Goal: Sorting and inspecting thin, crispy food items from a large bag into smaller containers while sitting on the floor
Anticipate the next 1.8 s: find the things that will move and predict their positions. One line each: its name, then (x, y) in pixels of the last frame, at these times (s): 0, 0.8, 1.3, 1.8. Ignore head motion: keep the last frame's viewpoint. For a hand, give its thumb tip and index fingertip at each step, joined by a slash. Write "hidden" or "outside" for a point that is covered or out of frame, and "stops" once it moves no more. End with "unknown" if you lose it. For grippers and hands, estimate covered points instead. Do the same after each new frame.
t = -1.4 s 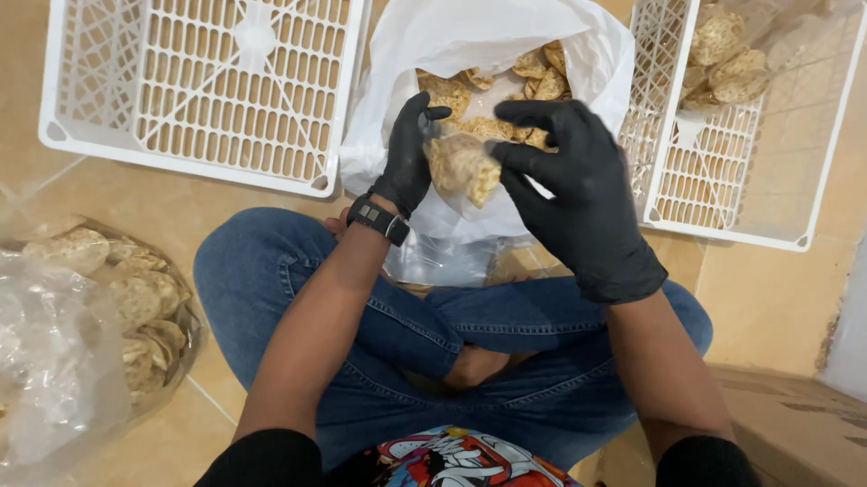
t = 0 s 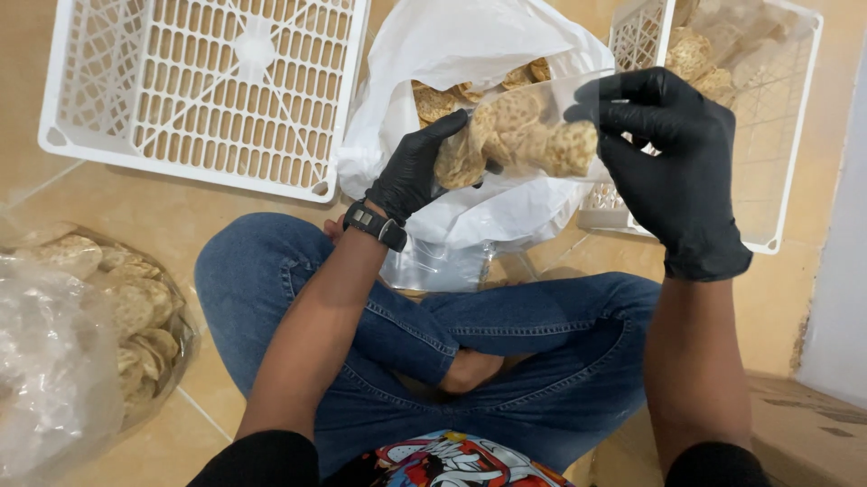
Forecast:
small clear plastic bag of chips: (522, 133) (507, 137) (446, 159) (432, 152)
left hand: (460, 117)/(492, 120) (451, 98)/(492, 108) (441, 132)/(441, 97) (418, 108)/(452, 114)
right hand: (604, 117)/(574, 106) (578, 124)/(567, 115) (604, 104)/(585, 93) (481, 131)/(477, 115)

